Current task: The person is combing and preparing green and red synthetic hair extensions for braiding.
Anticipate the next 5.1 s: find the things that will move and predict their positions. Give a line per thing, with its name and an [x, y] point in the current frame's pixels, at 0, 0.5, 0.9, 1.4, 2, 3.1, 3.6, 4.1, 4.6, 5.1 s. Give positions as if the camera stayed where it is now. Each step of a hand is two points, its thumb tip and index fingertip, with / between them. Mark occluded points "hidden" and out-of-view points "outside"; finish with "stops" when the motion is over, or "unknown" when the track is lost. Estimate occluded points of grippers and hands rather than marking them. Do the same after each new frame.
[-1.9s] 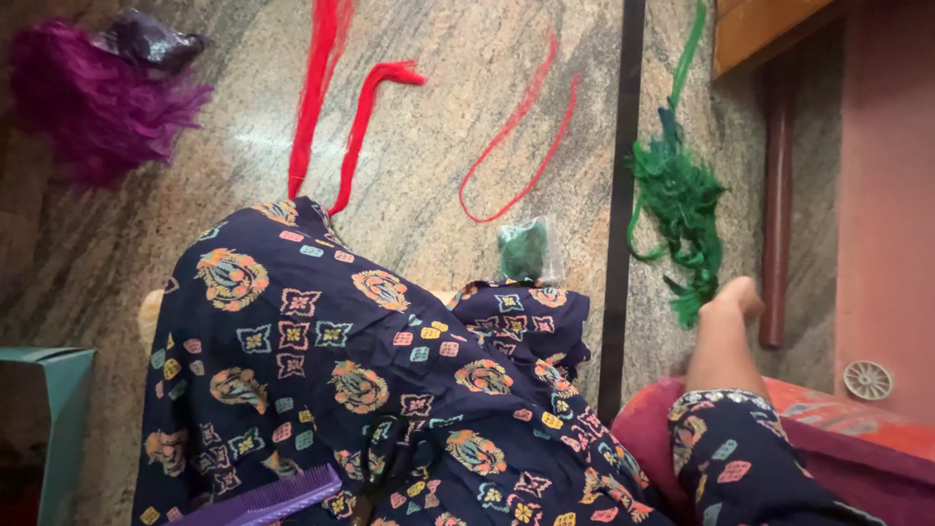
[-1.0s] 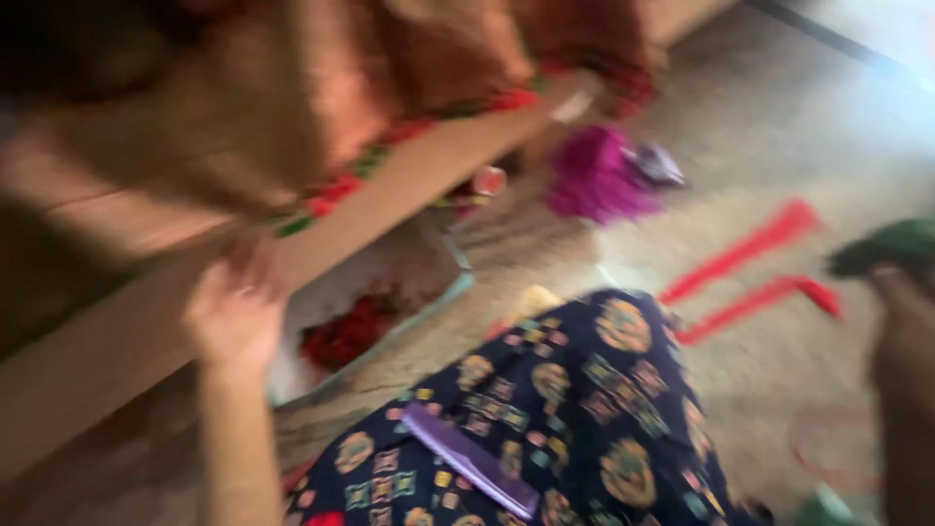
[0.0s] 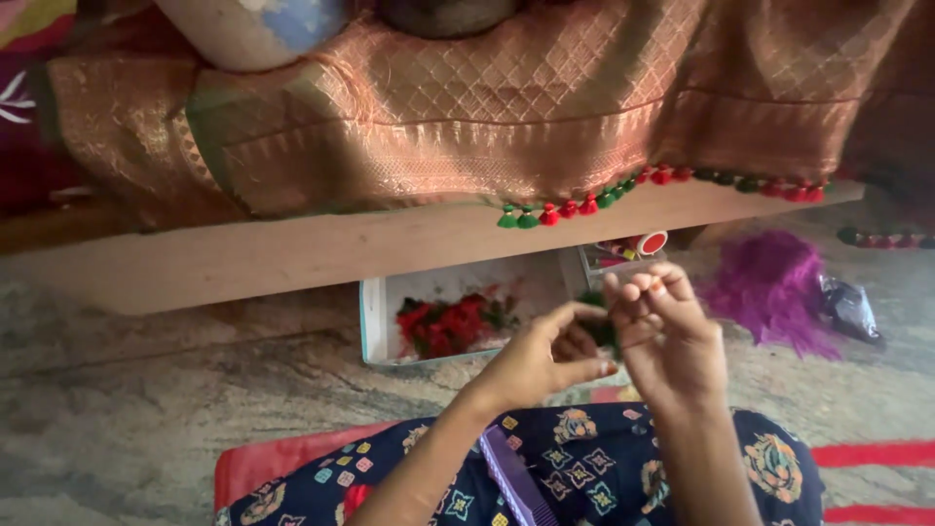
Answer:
thick green fiber bundle: [598, 321] [565, 351] [534, 331] [562, 367] [568, 324] [540, 303] [636, 353] [865, 525] [708, 470] [664, 457]
left hand: [607, 368]/[608, 325] [553, 339]/[559, 314] [483, 284]/[488, 275] [539, 359]/[550, 318] [493, 300]/[506, 275] [502, 217]/[527, 225] [535, 357]/[537, 332] [437, 402]/[444, 396] [585, 481]/[595, 436] [577, 491]/[579, 463]
right hand: [658, 288]/[660, 271] [594, 312]/[595, 299] [537, 326]/[528, 318] [571, 306]/[555, 292] [602, 300]/[561, 275] [572, 279]/[542, 258] [710, 343]/[663, 314] outside/[869, 516] [667, 517]/[670, 474] outside/[638, 495]

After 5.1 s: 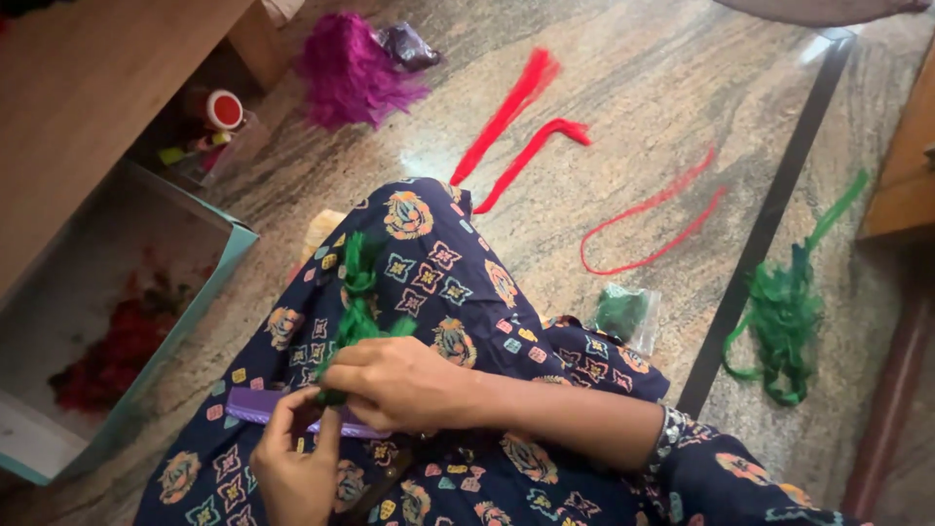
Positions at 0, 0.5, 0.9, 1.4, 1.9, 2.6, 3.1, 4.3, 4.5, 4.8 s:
thick green fiber bundle: [355, 324] [324, 362] [296, 382] [275, 411] [249, 402] [277, 391] [327, 314] [331, 337] [326, 342] [324, 345]
left hand: [333, 410]/[317, 390] [298, 415]/[292, 399] [282, 412]/[275, 408] [265, 429]/[266, 432] [230, 438]/[232, 428] [235, 431]/[218, 412] [315, 385]/[320, 379] [228, 426]/[229, 419] [221, 436]/[223, 429] [216, 442]/[219, 435]
right hand: [355, 404]/[330, 385] [331, 423]/[310, 408] [307, 415]/[288, 396] [283, 390]/[257, 391] [272, 370]/[256, 371] [263, 348]/[250, 354] [345, 265]/[341, 261] [470, 192]/[459, 177] [466, 234]/[449, 206] [451, 227]/[449, 225]

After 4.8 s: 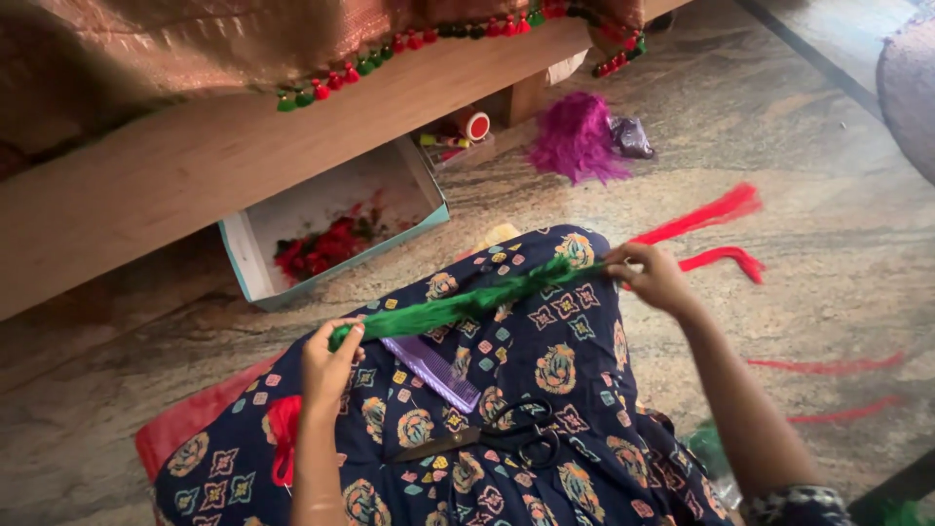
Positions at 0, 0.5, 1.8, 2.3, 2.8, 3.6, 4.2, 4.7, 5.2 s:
thick green fiber bundle: [465, 304] [420, 333] [374, 367] [433, 339] [433, 324] [405, 312] [428, 315] [455, 319] [453, 328]
thin green fiber strand: [596, 269] [639, 240] [531, 268] [478, 260] [577, 254] outside [934, 447] outside hidden
left hand: [360, 327]/[362, 324] [330, 361]/[329, 356] [485, 272]/[479, 293] [472, 254]/[472, 268] [433, 297]/[427, 273] [357, 367]/[357, 340] unknown
right hand: [609, 270]/[608, 267] [658, 229]/[671, 240] [591, 262]/[584, 266] [498, 269]/[485, 268] [633, 238]/[625, 241] outside [907, 465]/[921, 471] [750, 254]/[749, 246] [454, 322]/[445, 298]

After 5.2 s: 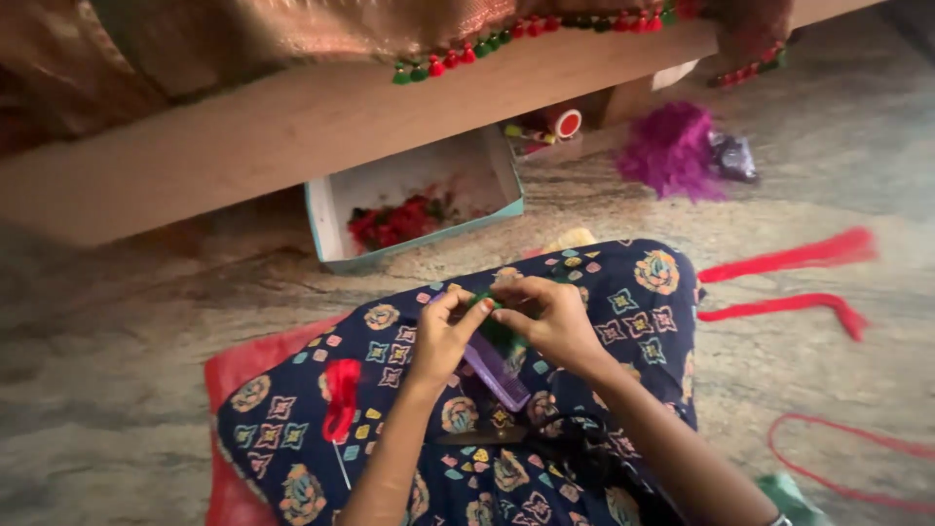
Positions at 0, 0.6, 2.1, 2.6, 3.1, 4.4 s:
thick green fiber bundle: [497, 321] [502, 321] [532, 292] [508, 305] [499, 289] [508, 275]
left hand: [487, 302]/[486, 310] [486, 309]/[499, 318] [500, 303]/[498, 286] [507, 301]/[508, 283] [455, 283]/[470, 273] [461, 305]/[457, 284]
right hand: [499, 315]/[494, 290] [509, 311]/[504, 294] [562, 282]/[571, 274] [523, 291]/[546, 293] [555, 271]/[540, 258] [615, 228]/[604, 234]

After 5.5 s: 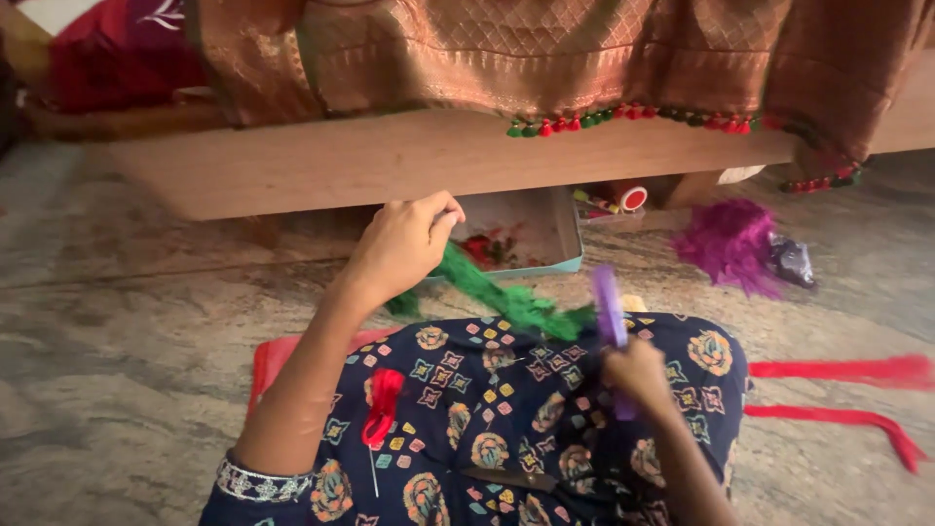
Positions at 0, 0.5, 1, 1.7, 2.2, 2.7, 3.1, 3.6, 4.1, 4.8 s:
thick green fiber bundle: [489, 292] [489, 317] [484, 318] [646, 359] [644, 367] [649, 359] [639, 362] [644, 350] [635, 360] [626, 363]
purple plastic comb: [614, 339] [541, 284] [563, 314] [738, 323] [666, 362] [796, 372] [691, 365] [757, 298] [669, 365] [739, 327]
left hand: [453, 213]/[455, 214] [515, 243]/[514, 243] [460, 275]/[456, 280] [643, 394]/[631, 371] [605, 350]/[608, 345] [578, 340]/[582, 333] [567, 340]/[571, 334] [599, 356]/[598, 343] [580, 364]/[573, 361] [552, 385]/[552, 380]
right hand: [601, 352]/[602, 354] [546, 311]/[519, 287] [564, 331]/[552, 328] [722, 335]/[709, 341] [701, 390]/[700, 378] [811, 380]/[788, 368] [705, 395]/[706, 397] [741, 345]/[741, 339] [690, 394]/[682, 376] [729, 350]/[729, 339]

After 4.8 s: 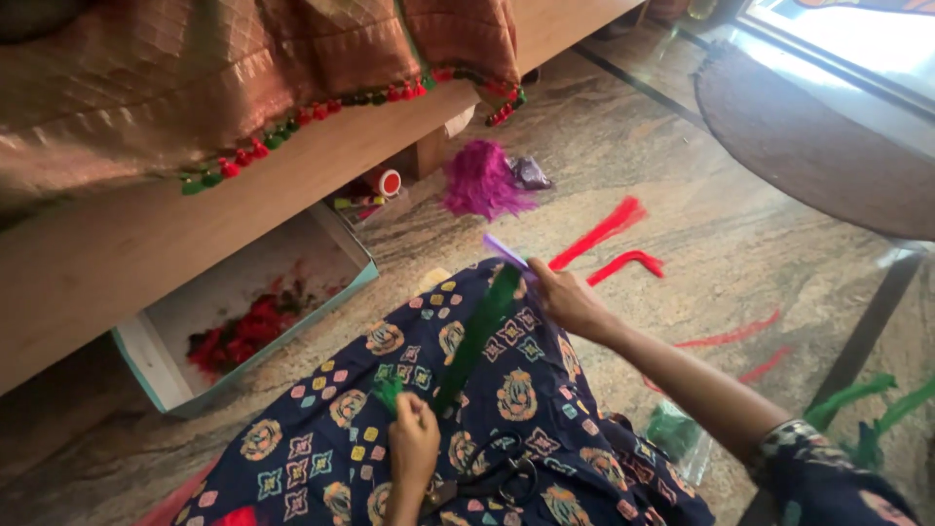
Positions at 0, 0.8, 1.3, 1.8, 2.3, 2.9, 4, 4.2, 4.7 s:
purple plastic comb: [522, 267] [528, 236] [540, 245] [515, 307] [559, 253] [500, 334] [503, 259] [536, 229] [545, 226]
left hand: [423, 408]/[420, 403] [417, 411]/[414, 407] [418, 412]/[415, 408] [423, 407]/[421, 403] [458, 399]/[454, 394] [459, 397]/[456, 390] [430, 419]/[428, 413] stops
right hand: [531, 285]/[526, 275] [543, 260]/[539, 252] [529, 268]/[533, 262] [542, 316]/[514, 303] [561, 280]/[551, 266] [547, 322]/[524, 309] [530, 294]/[517, 257] [530, 274]/[531, 244] [559, 275]/[549, 264]

